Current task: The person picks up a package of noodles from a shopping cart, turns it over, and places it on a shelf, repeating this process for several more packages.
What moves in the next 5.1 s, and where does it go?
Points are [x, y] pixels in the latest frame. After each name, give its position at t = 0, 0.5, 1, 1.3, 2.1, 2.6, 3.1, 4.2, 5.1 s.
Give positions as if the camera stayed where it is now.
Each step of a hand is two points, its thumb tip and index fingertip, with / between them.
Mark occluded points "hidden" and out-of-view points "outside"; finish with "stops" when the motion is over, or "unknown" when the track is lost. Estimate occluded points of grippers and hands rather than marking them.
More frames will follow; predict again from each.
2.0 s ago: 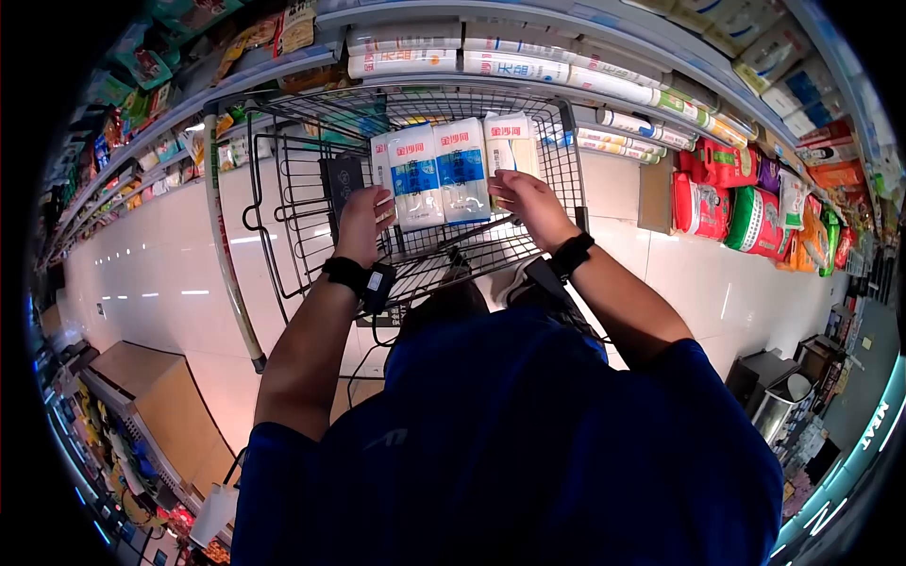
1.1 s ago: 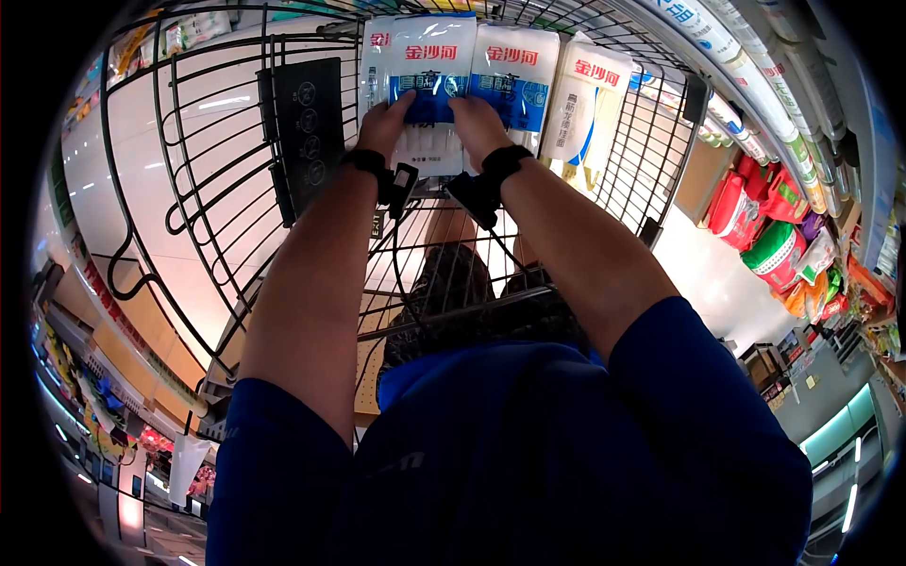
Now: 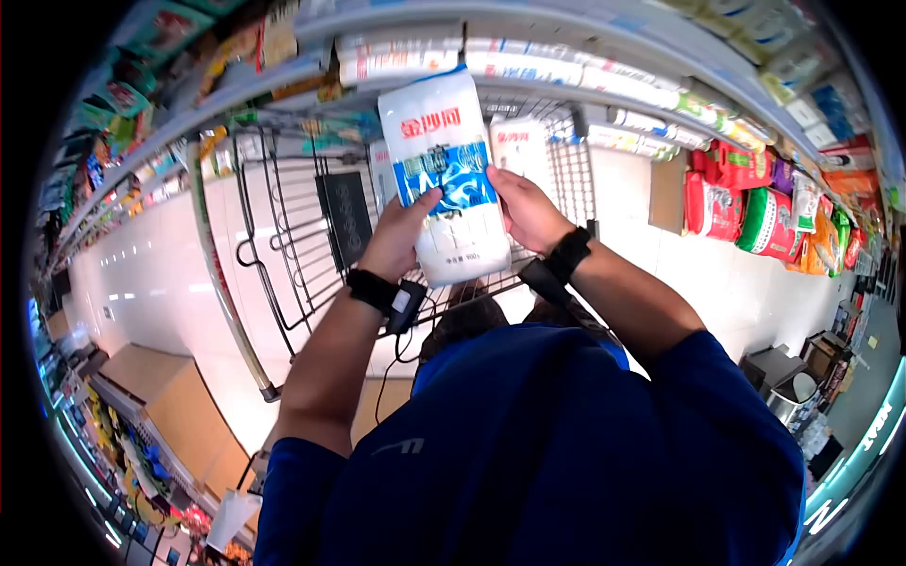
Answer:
white noodle pack with blue band: [444, 177] [773, 267] [833, 350] [812, 302] [852, 142] [831, 124] [829, 117] stops
white noodle pack with blue band: [468, 172] [468, 172] [468, 172] [468, 172] hidden hidden hidden [469, 179] [561, 159]
left hand: [435, 186]/[442, 178] [764, 272]/[748, 234] [832, 300]/[827, 307] [813, 280]/[808, 275] [839, 141]/[843, 127] [824, 120]/[820, 98] [817, 117]/[810, 105] [444, 184]/[444, 192] [541, 174]/[533, 173]
right hand: [493, 163]/[465, 172] [784, 263]/[763, 257] [828, 379]/[837, 357] [814, 311]/[807, 292] [848, 158]/[852, 147] [833, 135]/[832, 132] [836, 137]/[836, 142] [472, 173]/[488, 183] [579, 162]/[582, 143]

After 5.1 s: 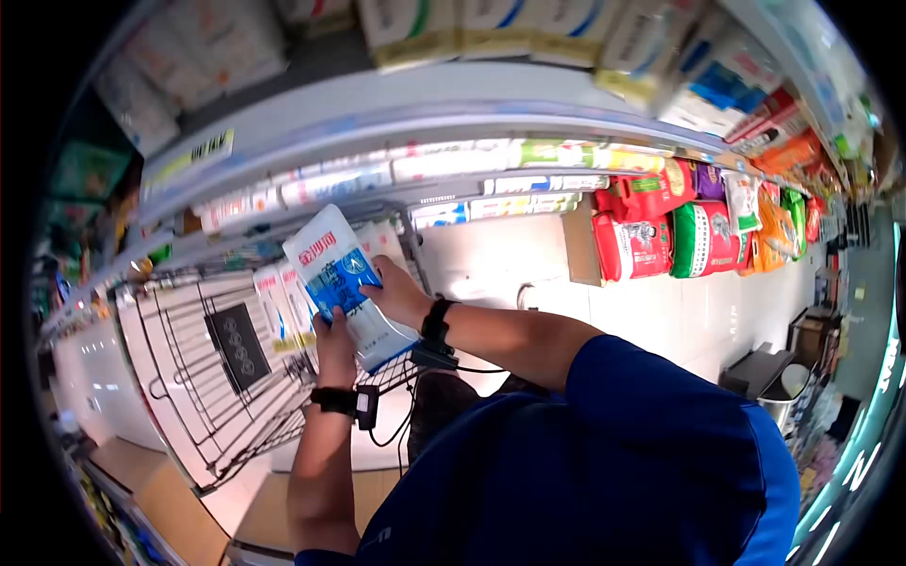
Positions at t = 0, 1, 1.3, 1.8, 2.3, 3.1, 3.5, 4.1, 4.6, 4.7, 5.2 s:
white noodle pack with blue band: [348, 287] [769, 135] [770, 119] [742, 109] stops
white and gold noodle pack with blue swoosh: [382, 243] [382, 243] [382, 243] [382, 243] [382, 243] [382, 243] [379, 280] [380, 285] [335, 282] [335, 277] [410, 253]
left hand: [336, 306]/[337, 303] [753, 146]/[748, 120] [754, 128]/[753, 106] [741, 114]/[729, 103] [757, 150]/[740, 149] [280, 349]/[311, 338] [309, 293]/[332, 292] [343, 286]/[361, 285] [271, 301]/[328, 250] [266, 299]/[331, 239] [369, 256]/[380, 240]
right hand: [364, 286]/[371, 262] [771, 154]/[776, 141] [769, 137]/[775, 125] [744, 115]/[747, 109] [757, 135]/[757, 130] [396, 280]/[392, 279] [374, 279]/[385, 284] [364, 294]/[373, 288] [336, 318]/[329, 294] [337, 323]/[330, 310] [427, 239]/[401, 254]

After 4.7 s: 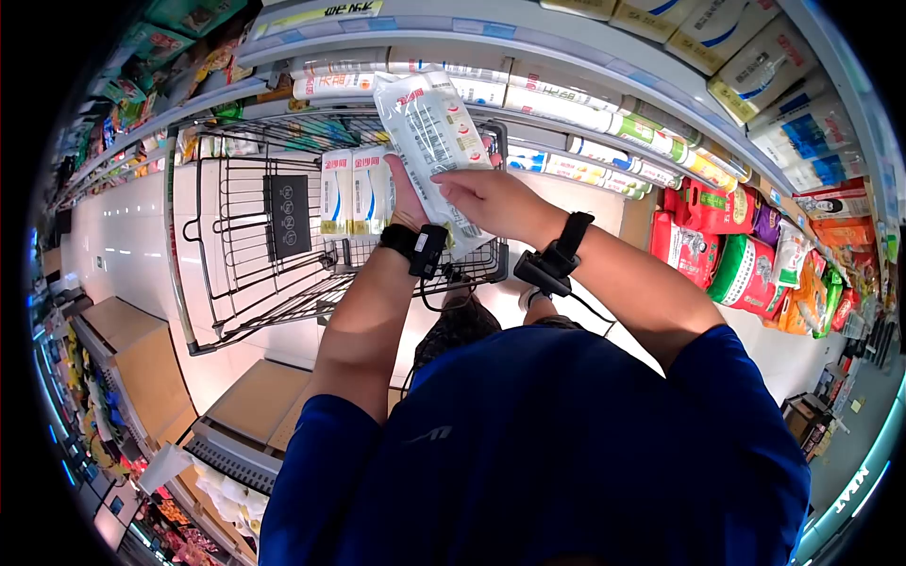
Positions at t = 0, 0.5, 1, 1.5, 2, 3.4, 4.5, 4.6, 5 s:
white and gold noodle pack with blue swoosh: [437, 160] [544, 163] [649, 146] [791, 108] [770, 101] [760, 95] stops
white and gold noodle pack with blue swoosh: hidden hidden hidden hidden hidden [445, 178] [447, 187] [447, 183] [436, 123]
left hand: [374, 150]/[460, 119] [520, 137]/[516, 134] [627, 174]/[617, 153] [767, 119]/[763, 95] [760, 96]/[749, 80] [391, 194]/[394, 192] [442, 194]/[438, 205] [442, 188]/[438, 192] [394, 120]/[451, 110]
right hand: [449, 191]/[441, 179] [563, 149]/[525, 155] [650, 187]/[630, 146] [780, 133]/[779, 114] [778, 115]/[775, 106] [456, 179]/[464, 172] [444, 189]/[444, 188] [444, 185]/[441, 181] [458, 209]/[458, 148]

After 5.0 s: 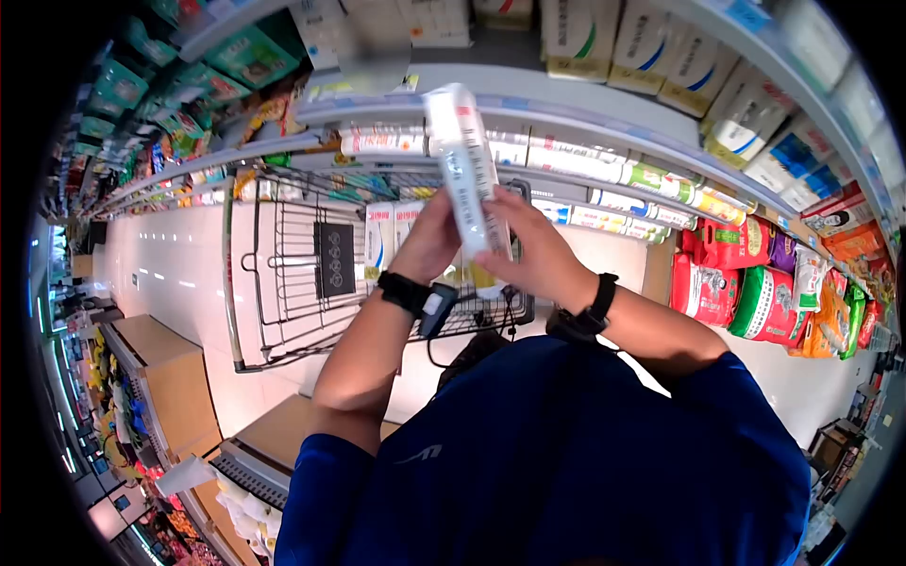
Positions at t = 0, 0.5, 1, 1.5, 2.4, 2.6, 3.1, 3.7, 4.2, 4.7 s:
white and gold noodle pack with blue swoosh: [469, 187] [544, 176] [642, 196] [700, 116] [705, 100] [696, 99] [698, 83] stops
white and gold noodle pack with blue swoosh: [443, 238] [443, 238] [443, 238] [443, 238] [443, 238] [443, 238] [443, 238] [443, 240] [445, 243] [484, 213]
left hand: [438, 185]/[480, 175] [483, 200]/[568, 137] [629, 186]/[614, 169] [701, 101]/[694, 95] [709, 77]/[692, 56] [696, 86]/[679, 63] [440, 218]/[447, 218] [430, 251]/[430, 253] [444, 250]/[438, 253] [476, 229]/[474, 213]
right hand: [486, 253]/[485, 206] [608, 268]/[624, 189] [664, 200]/[655, 176] [722, 108]/[710, 104] [730, 98]/[733, 91] [723, 126]/[732, 110] [538, 211]/[532, 205] [445, 241]/[457, 237] [441, 246]/[453, 242] [493, 224]/[488, 201]

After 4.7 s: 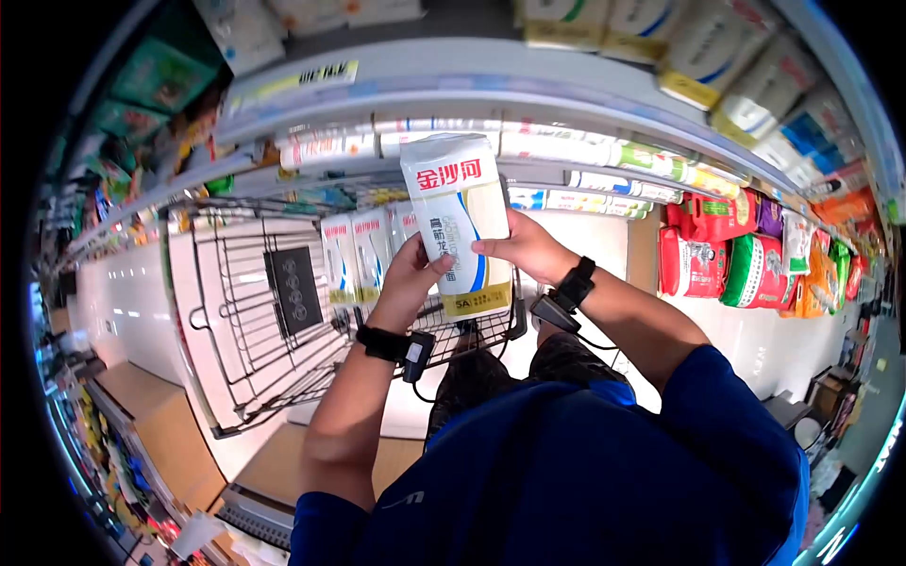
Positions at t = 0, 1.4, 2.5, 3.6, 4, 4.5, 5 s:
white and gold noodle pack with blue swoosh: [459, 226] [727, 79] hidden hidden [722, 70] stops
white and gold noodle pack with blue swoosh: [372, 256] [372, 256] [372, 256] [382, 267] [408, 260] [555, 132] [606, 38]
left hand: [454, 252]/[447, 229] [716, 76]/[696, 52] [333, 274]/[341, 269] [376, 277]/[381, 278] [396, 281]/[397, 261] [611, 214]/[596, 159] [673, 77]/[685, 47]
right hand: [475, 245]/[464, 214] [740, 94]/[745, 98] [429, 238]/[427, 222] [381, 270]/[394, 261] [416, 274]/[411, 255] [654, 213]/[642, 161] [741, 104]/[740, 73]

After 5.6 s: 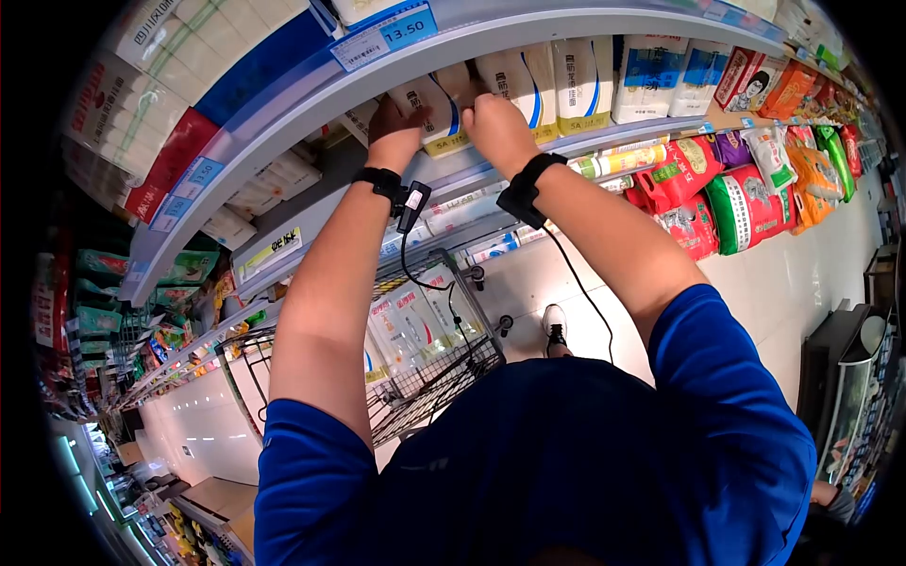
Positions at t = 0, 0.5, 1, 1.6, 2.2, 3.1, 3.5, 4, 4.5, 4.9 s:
white and gold noodle pack with blue swoosh: [436, 108] [449, 91] [449, 91] [449, 91] [449, 91] [449, 91] [449, 91] [449, 91] [449, 91] hidden
white and gold noodle pack with blue swoosh: [356, 347] [356, 347] [356, 347] [360, 343] [373, 348] [388, 335] [459, 297] [438, 160] [432, 142] [441, 121]
left hand: [429, 104]/[410, 93] [420, 121]/[401, 113] [345, 363]/[345, 360] [370, 350]/[350, 351] [379, 349]/[376, 351] [316, 323]/[390, 253] [454, 289]/[450, 279] [446, 183]/[432, 156] [430, 153]/[418, 128] [441, 144]/[426, 129]
right hand: [466, 107]/[477, 113] [449, 139]/[446, 127] [364, 321]/[363, 321] [367, 347]/[374, 345] [376, 341]/[380, 342] [414, 373]/[390, 347] [471, 300]/[462, 279] [472, 171]/[462, 132] [476, 138]/[458, 107] [463, 132]/[476, 110]

